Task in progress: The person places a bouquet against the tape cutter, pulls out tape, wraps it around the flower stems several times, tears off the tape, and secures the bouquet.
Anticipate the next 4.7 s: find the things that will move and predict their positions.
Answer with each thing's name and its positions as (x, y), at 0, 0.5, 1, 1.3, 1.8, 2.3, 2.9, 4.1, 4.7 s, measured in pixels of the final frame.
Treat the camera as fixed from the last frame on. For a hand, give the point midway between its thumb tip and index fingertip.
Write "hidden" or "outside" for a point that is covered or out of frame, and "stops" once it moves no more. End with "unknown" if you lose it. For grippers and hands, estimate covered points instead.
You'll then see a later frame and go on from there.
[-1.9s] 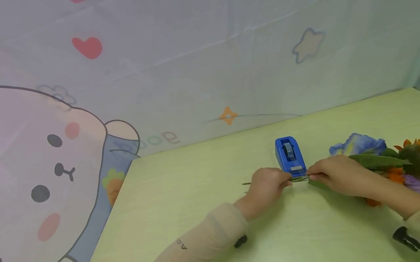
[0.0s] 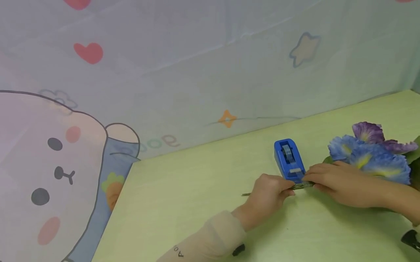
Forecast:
artificial flower bouquet: (369, 162) (367, 163) (369, 166) (368, 166) (370, 166) (371, 167) (372, 170) (367, 163) (365, 161)

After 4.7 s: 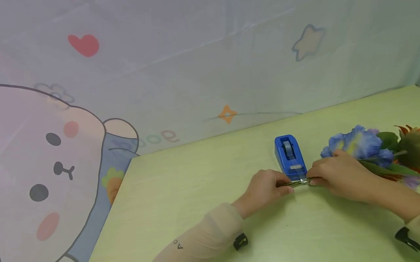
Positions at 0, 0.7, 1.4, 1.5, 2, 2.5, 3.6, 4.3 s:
right hand: (310, 181) (307, 180) (309, 178) (309, 179) (306, 179) (299, 176) (300, 175) (301, 181)

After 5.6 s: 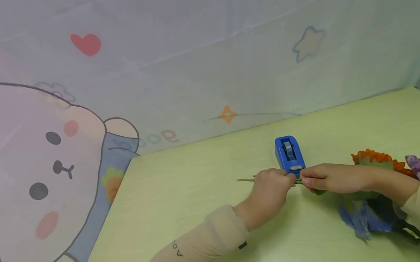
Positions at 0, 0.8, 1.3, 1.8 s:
artificial flower bouquet: (373, 194) (368, 160) (356, 144) hidden
left hand: (289, 180) (290, 182) (284, 198) unknown

